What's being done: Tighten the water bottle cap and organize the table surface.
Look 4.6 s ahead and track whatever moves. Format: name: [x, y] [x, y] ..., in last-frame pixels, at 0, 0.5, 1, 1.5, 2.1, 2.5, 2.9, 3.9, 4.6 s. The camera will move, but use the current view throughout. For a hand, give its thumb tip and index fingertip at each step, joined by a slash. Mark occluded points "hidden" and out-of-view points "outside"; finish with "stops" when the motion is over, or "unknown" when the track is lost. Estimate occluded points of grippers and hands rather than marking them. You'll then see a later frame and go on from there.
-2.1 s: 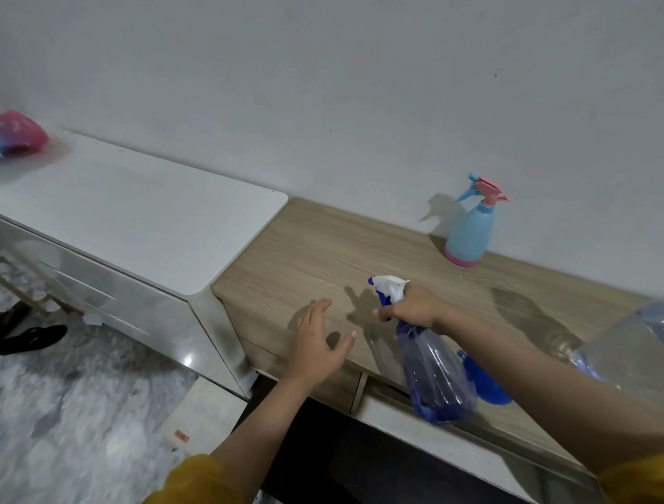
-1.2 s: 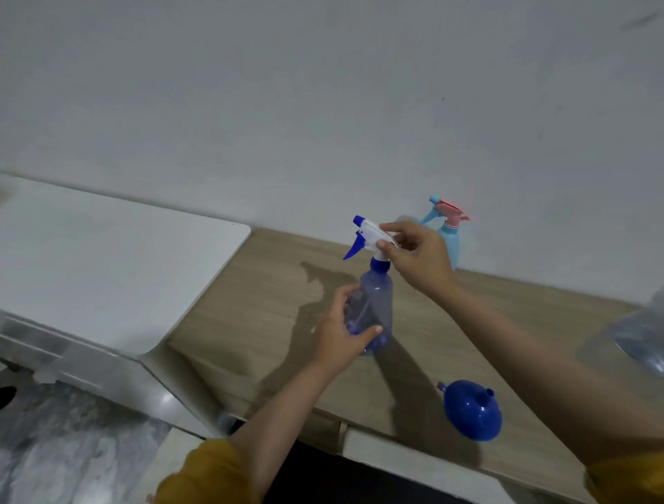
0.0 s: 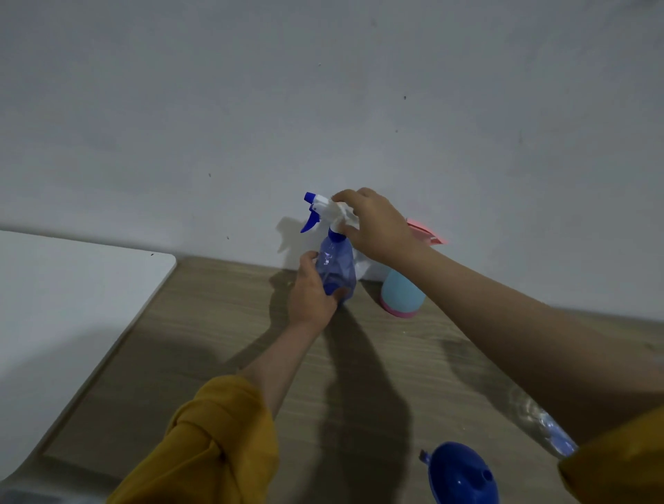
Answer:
large clear plastic water bottle: [550, 426] [550, 426] outside outside outside outside outside outside outside
blue plastic funnel: [462, 477] [462, 477] [462, 477] [462, 477] [462, 477] [462, 477] [462, 477] [462, 477] [479, 491]
left hand: [348, 289]/[319, 256] [428, 323]/[386, 278] outside outside outside outside outside outside outside/[450, 452]
right hand: [341, 225]/[336, 196] [459, 352]/[460, 328] outside outside outside outside outside outside outside

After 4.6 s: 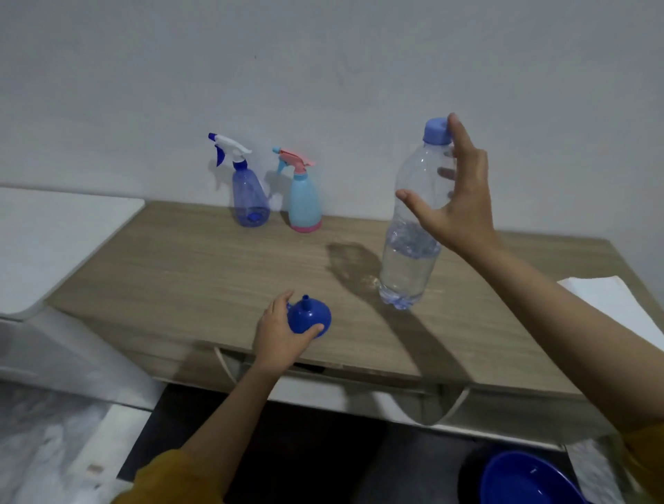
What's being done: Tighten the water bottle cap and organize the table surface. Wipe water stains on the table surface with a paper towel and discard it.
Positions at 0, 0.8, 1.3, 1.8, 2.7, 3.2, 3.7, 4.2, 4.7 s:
large clear plastic water bottle: [418, 220] [417, 169] [407, 160] [405, 167] stops
light blue bottle cap: [438, 131] [438, 82] [422, 85] stops
blue plastic funnel: [309, 316] [350, 224] stops
white paper towel sheet: [612, 303] [612, 303] [612, 303] [612, 303] outside outside outside outside outside
left hand: [324, 327]/[292, 294] [360, 238]/[344, 218] [361, 234]/[349, 213] [411, 259]/[393, 239] [554, 294]/[556, 282] [569, 289]/[580, 290] [576, 279]/[598, 274] [635, 244]/[663, 239] outside
right hand: [401, 193]/[457, 122] [408, 151]/[452, 101] [400, 145]/[435, 105] [457, 253]/[462, 244] [581, 368]/[599, 374] [619, 362]/[617, 355] [645, 370]/[647, 359] outside outside

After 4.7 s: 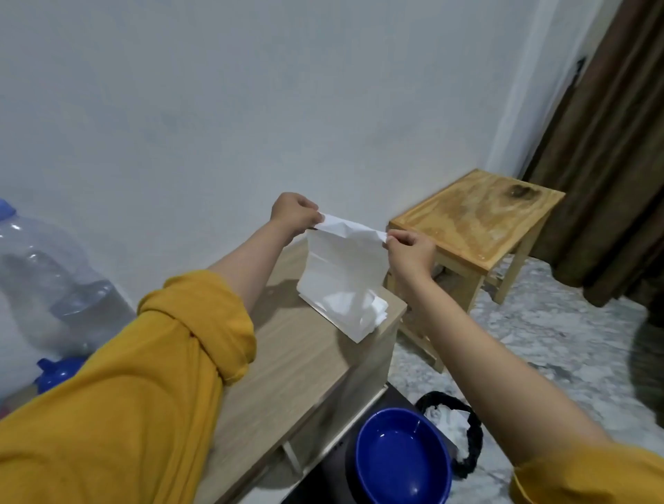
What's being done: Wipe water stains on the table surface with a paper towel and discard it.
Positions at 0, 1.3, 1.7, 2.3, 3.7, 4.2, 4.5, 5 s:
white paper towel sheet: [344, 266] [346, 211] [286, 212] outside outside outside outside outside
left hand: [321, 220]/[317, 212] [316, 177]/[307, 168] [247, 205]/[248, 199] outside outside outside outside outside
right hand: [392, 239]/[387, 233] [390, 204]/[387, 199] [319, 213]/[320, 212] outside outside outside outside outside

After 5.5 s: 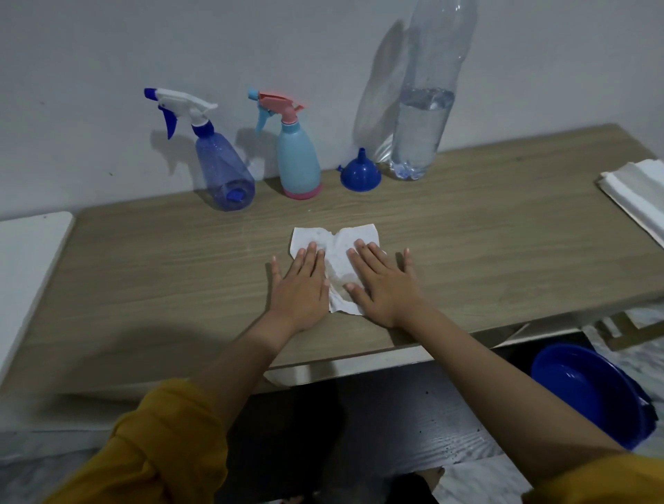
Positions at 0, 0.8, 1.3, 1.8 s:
white paper towel sheet: [336, 265] [411, 255] [489, 298] outside
left hand: [324, 275]/[319, 245] [398, 271]/[396, 239] [478, 324]/[487, 292] outside
right hand: [349, 279]/[352, 245] [423, 263]/[417, 233] [505, 318]/[493, 315] outside

